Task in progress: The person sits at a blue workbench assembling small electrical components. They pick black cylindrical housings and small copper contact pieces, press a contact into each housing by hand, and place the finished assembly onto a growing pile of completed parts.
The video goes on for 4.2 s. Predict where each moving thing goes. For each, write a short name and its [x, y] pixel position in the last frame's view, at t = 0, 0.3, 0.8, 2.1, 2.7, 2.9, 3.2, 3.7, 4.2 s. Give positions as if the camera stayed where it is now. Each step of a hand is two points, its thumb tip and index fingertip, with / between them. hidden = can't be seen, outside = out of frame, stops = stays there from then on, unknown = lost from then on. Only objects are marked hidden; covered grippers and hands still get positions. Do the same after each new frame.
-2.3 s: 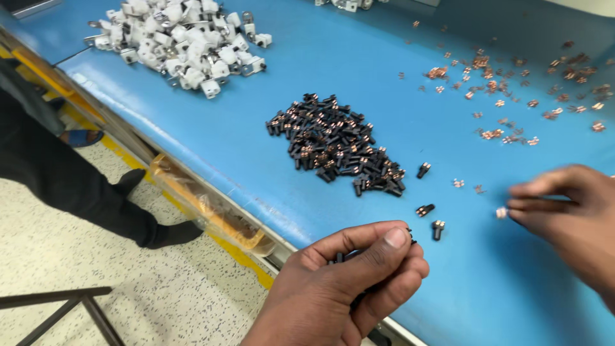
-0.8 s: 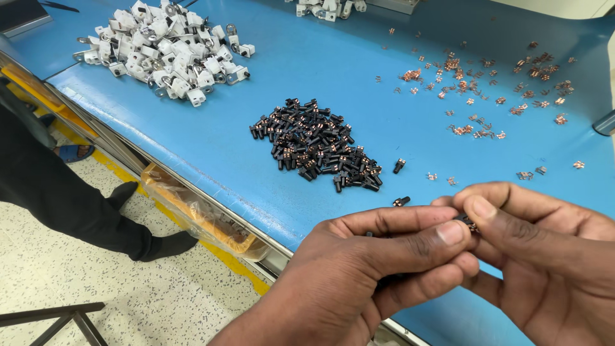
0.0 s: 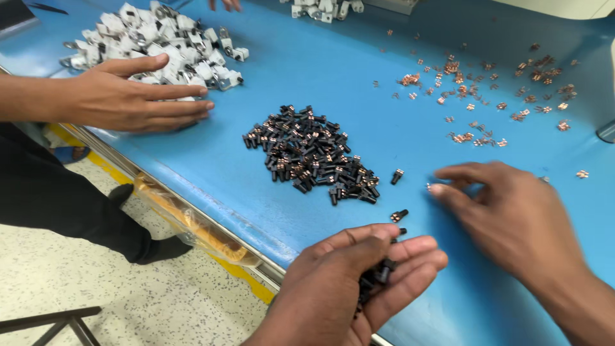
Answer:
handful of black housings: [375, 279] [384, 263] [401, 264] [399, 271] [416, 284] [412, 282] [404, 289] [377, 286] [374, 266]
black cylindrical housing: hidden hidden [426, 245] [415, 239] [444, 238] [452, 236] [448, 235] [445, 234] [416, 222]
small copper contact: [430, 186] [450, 191] [500, 231] hidden hidden [462, 235] hidden hidden hidden
left hand: [381, 230]/[396, 237] [377, 216]/[395, 231] [419, 204]/[432, 208] [402, 208]/[427, 216] [426, 218]/[447, 232] [431, 220]/[445, 239] [432, 239]/[439, 253] [387, 228]/[394, 263] [387, 227]/[400, 234]
right hand: [439, 194]/[442, 183] [464, 206]/[467, 201] [525, 239]/[512, 221] [441, 239]/[437, 209] [460, 226]/[462, 199] [473, 234]/[472, 199] [474, 248]/[469, 216] [455, 238]/[457, 223] [451, 192]/[457, 184]

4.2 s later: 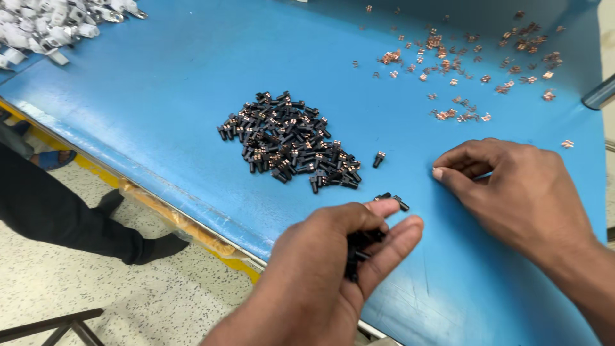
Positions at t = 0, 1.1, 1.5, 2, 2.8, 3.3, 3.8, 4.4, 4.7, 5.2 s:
handful of black housings: [359, 252] [380, 263] [377, 267] [377, 273] [368, 262] [369, 275] [362, 278] [383, 265] [383, 265] [381, 274]
black cylindrical housing: hidden [438, 187] [434, 191] [440, 198] [404, 197] stops
black cylindrical housing: hidden hidden hidden hidden hidden hidden [408, 199] [436, 191] [435, 184] [421, 202]
small copper contact: [434, 168] [449, 188] [444, 196] [445, 203] hidden hidden hidden hidden hidden hidden
small copper contact: hidden hidden hidden hidden hidden [438, 157] [429, 157] [439, 194] [435, 192] hidden
left hand: [370, 212]/[384, 218] [404, 186]/[421, 185] [403, 187]/[417, 186] [403, 197]/[413, 190] [363, 215]/[388, 223] [383, 219]/[392, 223] [395, 201]/[404, 210] [410, 180]/[430, 203] [406, 177]/[425, 203] [409, 207]/[418, 220]
right hand: [437, 171]/[443, 163] [470, 195]/[470, 171] [461, 201]/[454, 169] [467, 202]/[452, 169] [446, 168]/[442, 160] [517, 171]/[504, 147] [441, 161]/[453, 155] [461, 207]/[458, 174] [459, 201]/[454, 169] [444, 206]/[442, 194]

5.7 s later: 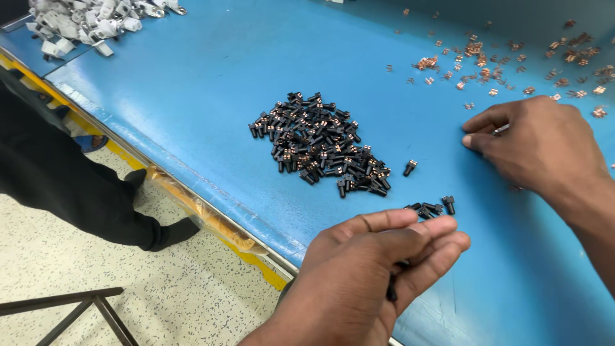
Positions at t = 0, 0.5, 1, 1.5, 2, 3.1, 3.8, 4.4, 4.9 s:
black cylindrical housing: hidden [445, 205] [466, 211] [456, 206] [447, 203] stops
black cylindrical housing: hidden hidden hidden hidden hidden [445, 221] [447, 215] [459, 213] [459, 213]
black cylindrical housing: hidden hidden hidden hidden hidden hidden hidden [417, 255] [447, 215]
small copper contact: [465, 134] [495, 187] [473, 206] hidden hidden hidden hidden hidden hidden
small copper contact: hidden hidden hidden hidden hidden [486, 197] [469, 207] [454, 216] [454, 216]
small copper contact: hidden [470, 125] [470, 125] [470, 125] [470, 125] [470, 125] [470, 125] [470, 125] [500, 213]
left hand: [404, 235]/[409, 228] [425, 201]/[442, 210] [439, 205]/[458, 238] [431, 198]/[447, 224] [395, 236]/[403, 232] [427, 189]/[436, 207] [436, 187]/[447, 219] [403, 246]/[418, 244] [425, 196]/[448, 199]
right hand: [474, 140]/[477, 131] [520, 192]/[505, 184] [496, 214]/[484, 194] [478, 209]/[459, 186] [497, 200]/[499, 184] [505, 220]/[504, 187] [463, 235]/[462, 202] [477, 132]/[485, 114] [526, 203]/[503, 198]

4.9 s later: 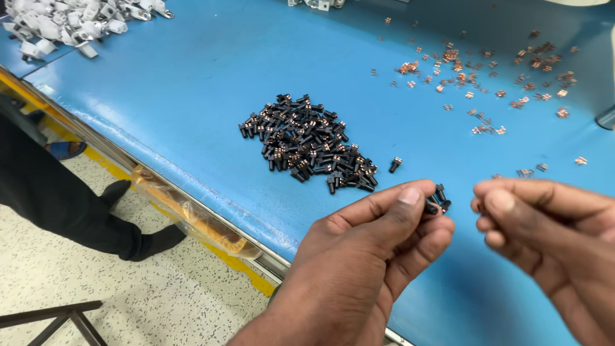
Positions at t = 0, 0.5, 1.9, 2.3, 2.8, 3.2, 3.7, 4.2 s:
black cylindrical housing: [431, 208] [436, 193] [449, 222] stops
black cylindrical housing: hidden hidden hidden [411, 231] [396, 231] [407, 227] hidden hidden
small copper contact: [480, 205] [490, 199] [451, 217] stops
small copper contact: hidden hidden hidden [451, 158] [451, 158] [451, 158] [483, 171] [465, 212]
left hand: [411, 189]/[432, 192] [432, 210]/[440, 211] [383, 253]/[383, 244] [389, 227]/[405, 229] [383, 214]/[399, 227] [394, 200]/[409, 226] [418, 195]/[430, 212] [428, 179]/[433, 210]
right hand: [503, 197]/[482, 194] [515, 183]/[482, 193] [482, 193]/[486, 194] [517, 163]/[527, 142] [495, 165]/[505, 151] [449, 153]/[464, 140] [499, 164]/[484, 168] [486, 197]/[473, 197]

